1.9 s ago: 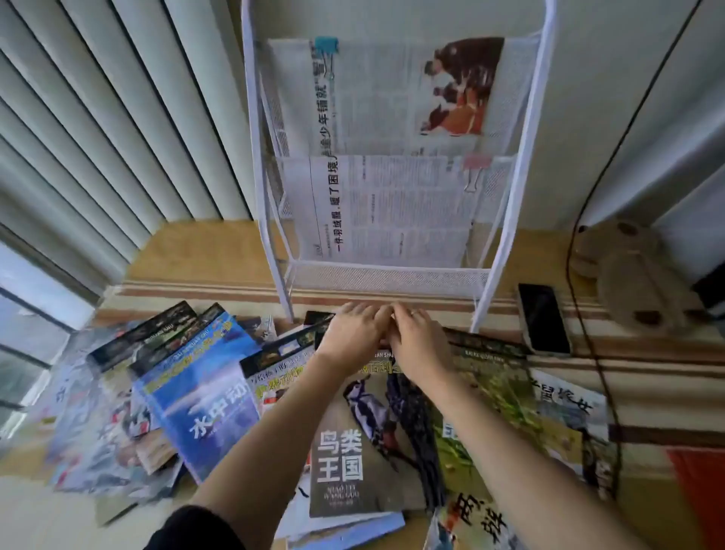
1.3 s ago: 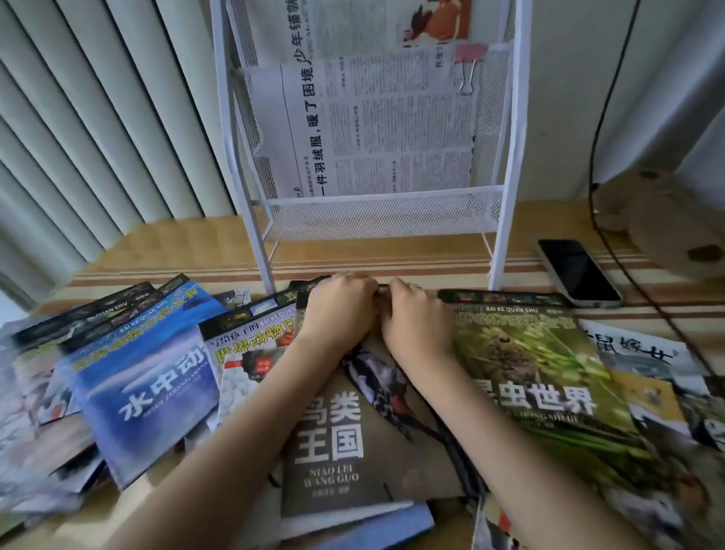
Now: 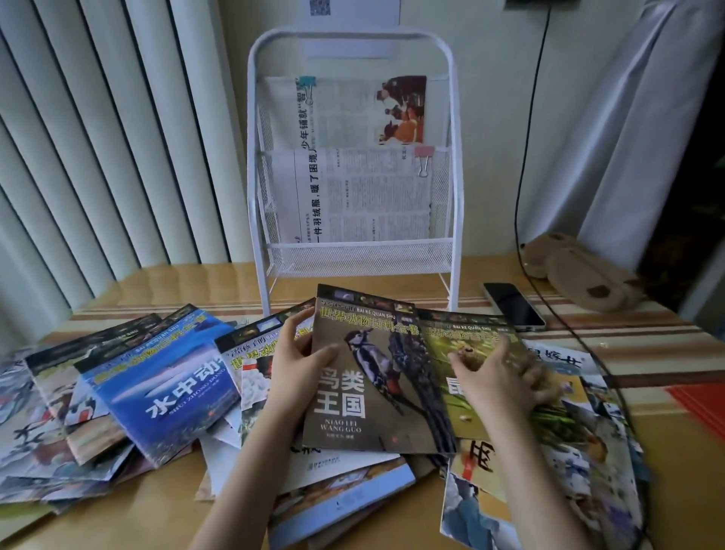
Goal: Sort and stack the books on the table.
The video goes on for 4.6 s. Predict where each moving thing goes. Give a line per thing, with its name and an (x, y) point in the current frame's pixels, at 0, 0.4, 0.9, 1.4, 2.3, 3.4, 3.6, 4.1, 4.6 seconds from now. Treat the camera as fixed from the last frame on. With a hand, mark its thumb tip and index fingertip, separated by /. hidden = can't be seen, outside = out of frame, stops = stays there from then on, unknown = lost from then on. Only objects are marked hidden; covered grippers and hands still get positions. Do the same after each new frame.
brown woodpecker book: (374, 374) (367, 367) (375, 379) (329, 341) hidden hidden hidden hidden hidden
green insect book: (481, 369) (471, 371) (382, 290) (426, 344) (348, 362) (312, 373) (314, 374) (286, 425) (316, 287)
blue shark book: (164, 386) (164, 386) (164, 386) (164, 386) (164, 386) (144, 334) (106, 307) (282, 333) (379, 265)
left hand: (338, 349)/(319, 309) (329, 340)/(321, 305) (349, 349)/(316, 304) (288, 323)/(284, 305) (313, 348)/(310, 334) (88, 335)/(79, 334) (65, 329)/(64, 328) (202, 314)/(208, 320) (313, 334)/(307, 316)
right hand: (452, 350)/(507, 330) (482, 349)/(511, 319) (409, 327)/(433, 306) (456, 320)/(456, 308) (382, 333)/(403, 302) (330, 343)/(339, 321) (333, 344)/(341, 320) (300, 322)/(310, 312) (390, 265)/(405, 260)

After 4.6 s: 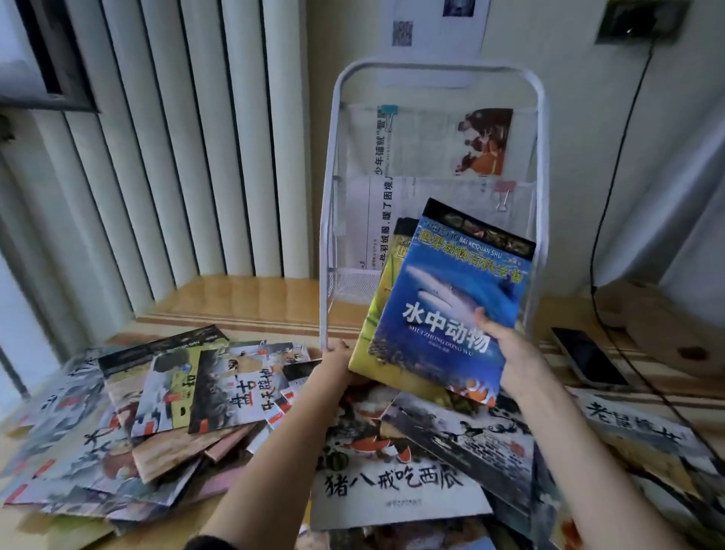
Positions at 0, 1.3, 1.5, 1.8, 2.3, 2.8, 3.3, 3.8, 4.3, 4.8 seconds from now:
blue shark book: (455, 304) (374, 291) (373, 290) (370, 294) (372, 300) stops
gray monkey and moon storybook: (464, 442) (464, 442) (464, 442) (464, 442) outside outside outside outside outside outside
white pig and watermelon storybook: (391, 465) (391, 465) (391, 465) (391, 465) (391, 465) (391, 465) (270, 524) hidden hidden hidden
tan storybook of two children debating: (620, 501) (620, 501) (620, 501) (620, 501) (620, 501) (620, 501) (620, 501) (620, 501) (624, 481) (575, 451)
left hand: (373, 367)/(365, 345) (344, 345)/(324, 333) (335, 339)/(318, 329) (316, 333)/(306, 294) (359, 401)/(357, 376) (289, 468)/(266, 377) (303, 425)/(294, 406) (348, 407)/(347, 395) (420, 397)/(421, 362) (433, 394)/(447, 379)
right hand: (467, 305)/(479, 299) (391, 327)/(421, 313) (392, 331)/(423, 309) (407, 318)/(425, 313) (422, 428)/(464, 409) (390, 433)/(410, 392) (327, 437)/(351, 404) (377, 403)/(391, 364) (543, 478)/(558, 446) (568, 417)/(554, 379)

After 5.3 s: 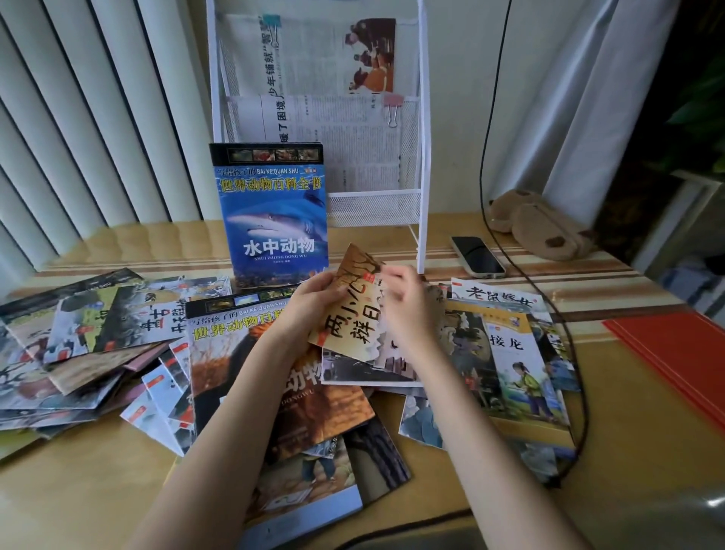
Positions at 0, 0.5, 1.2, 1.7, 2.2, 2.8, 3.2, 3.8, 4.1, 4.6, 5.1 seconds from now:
lion book: (272, 374) (272, 374) (272, 374) (272, 374) (272, 374) (272, 374) (272, 374) (272, 374) (272, 374) (272, 374) (290, 369)
gray monkey and moon storybook: (357, 365) (347, 364) (361, 358) (364, 364) (366, 358) (378, 346) hidden hidden hidden hidden hidden
tan storybook of two children debating: (365, 312) (381, 319) (365, 305) (370, 313) (361, 305) (372, 281) (421, 270) (400, 209) (397, 231) stops
yellow-bordered idiom book: (498, 369) (498, 369) (498, 369) (484, 377) (487, 383) (494, 368) stops
left hand: (346, 293)/(355, 277) (348, 267)/(356, 263) (337, 301)/(305, 259) (342, 307)/(318, 263) (328, 300)/(307, 260) (339, 278)/(323, 252) (402, 283)/(359, 219) (350, 241)/(337, 190) (364, 272)/(341, 219) (355, 270)/(331, 237) (280, 308)/(263, 283)
right hand: (389, 291)/(384, 269) (439, 293)/(446, 292) (451, 301)/(455, 313) (446, 311)/(452, 308) (433, 327)/(432, 290) (437, 282)/(427, 279) (451, 256)/(471, 245) (427, 220)/(440, 211) (414, 255)/(437, 239) (421, 250)/(445, 221) (306, 319)/(318, 315)

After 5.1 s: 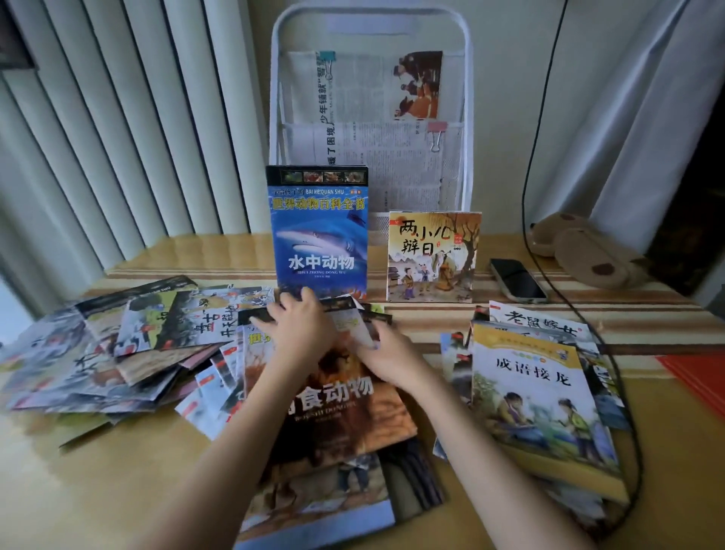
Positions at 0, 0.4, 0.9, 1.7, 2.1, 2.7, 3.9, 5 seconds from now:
lion book: (326, 380) (344, 360) (413, 335) (320, 228) stops
gray storybook with ocean waves: hidden (323, 459) (323, 459) (323, 459) (323, 459) (285, 386) (319, 377) (336, 289)
left hand: (319, 320)/(304, 295) (301, 324)/(268, 293) (368, 310)/(343, 277) (293, 253)/(257, 223) (290, 285)/(261, 247) (236, 315)/(255, 307) (263, 335)/(248, 326) (298, 297)/(291, 271)
right hand: (344, 333)/(354, 329) (373, 324)/(380, 319) (456, 303)/(459, 300) (356, 255)/(370, 222) (358, 278)/(373, 255) (305, 374)/(330, 320) (350, 331)/(391, 296) (384, 288)/(401, 266)

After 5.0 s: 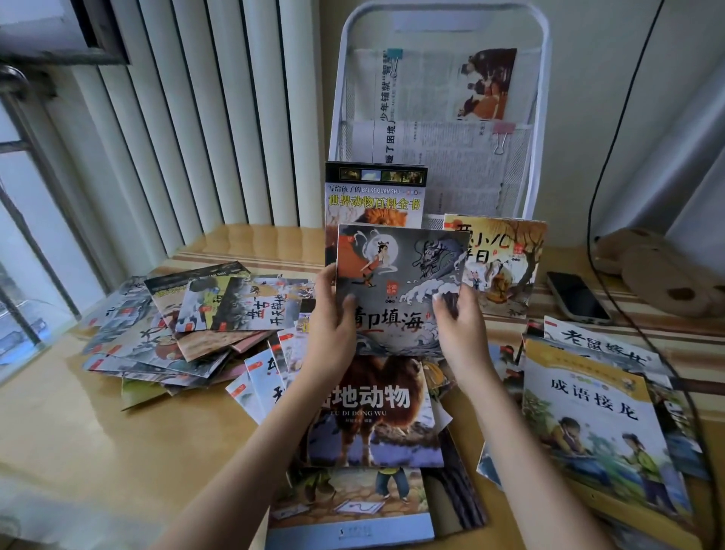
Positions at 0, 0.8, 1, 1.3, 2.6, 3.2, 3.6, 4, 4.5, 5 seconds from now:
gray storybook with ocean waves: (399, 290) (481, 242) (487, 253) (495, 255) (581, 275) stops
yellow-bordered idiom book: (595, 431) (595, 431) (595, 431) (595, 431) (563, 402) (521, 392) (513, 376) (508, 380) (521, 384) (517, 397)
moon goddess storybook bunch: hidden hidden hidden hidden (564, 515) (560, 489) (586, 467) (634, 441) (703, 357) (618, 297)
left hand: (350, 293)/(345, 267) (418, 271)/(416, 217) (437, 285)/(426, 235) (452, 304)/(427, 255) (537, 384)/(529, 313) (500, 376)/(477, 327) (492, 358)/(472, 315) (478, 364)/(468, 330) (499, 371)/(514, 339) (555, 292)/(538, 283)
right hand: (436, 292)/(455, 272) (508, 259)/(521, 265) (512, 279)/(531, 278) (518, 295)/(535, 290) (608, 377)/(628, 351) (606, 371)/(617, 368) (604, 396)/(614, 373) (641, 391)/(662, 373) (663, 293)/(695, 288) (655, 275)/(657, 268)

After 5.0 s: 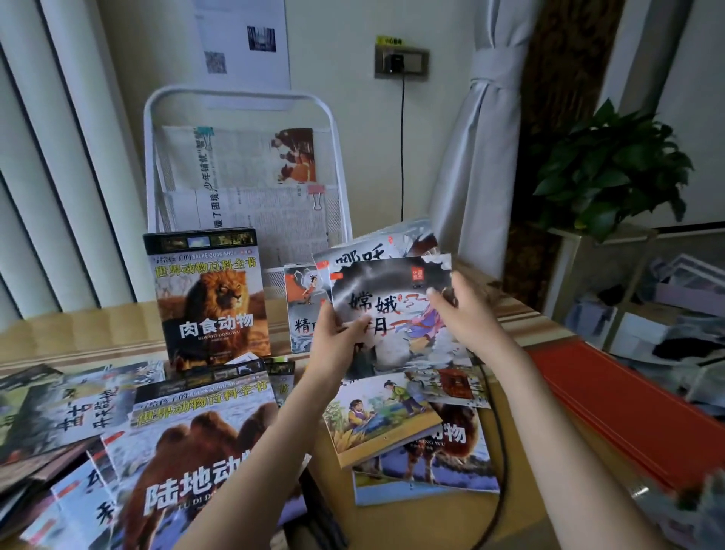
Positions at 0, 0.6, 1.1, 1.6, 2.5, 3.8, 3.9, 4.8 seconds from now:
moon goddess storybook bunch: (393, 312) (344, 341) (319, 329) (316, 287) (310, 307) stops
white mouse wedding storybook: (451, 383) (451, 383) (451, 383) (451, 383) (428, 364) (393, 303) (375, 296) (273, 317)
left hand: (368, 316)/(357, 311) (337, 373)/(315, 343) (300, 367)/(299, 343) (300, 342)/(279, 310) (367, 402)/(332, 368) (358, 381)/(348, 374) (373, 357)/(341, 347) (233, 356)/(228, 338)
right hand: (425, 288)/(429, 282) (384, 341)/(387, 323) (370, 331)/(387, 309) (353, 315)/(367, 315) (424, 374)/(451, 357) (432, 308)/(427, 290) (417, 296)/(416, 279) (317, 331)/(324, 314)

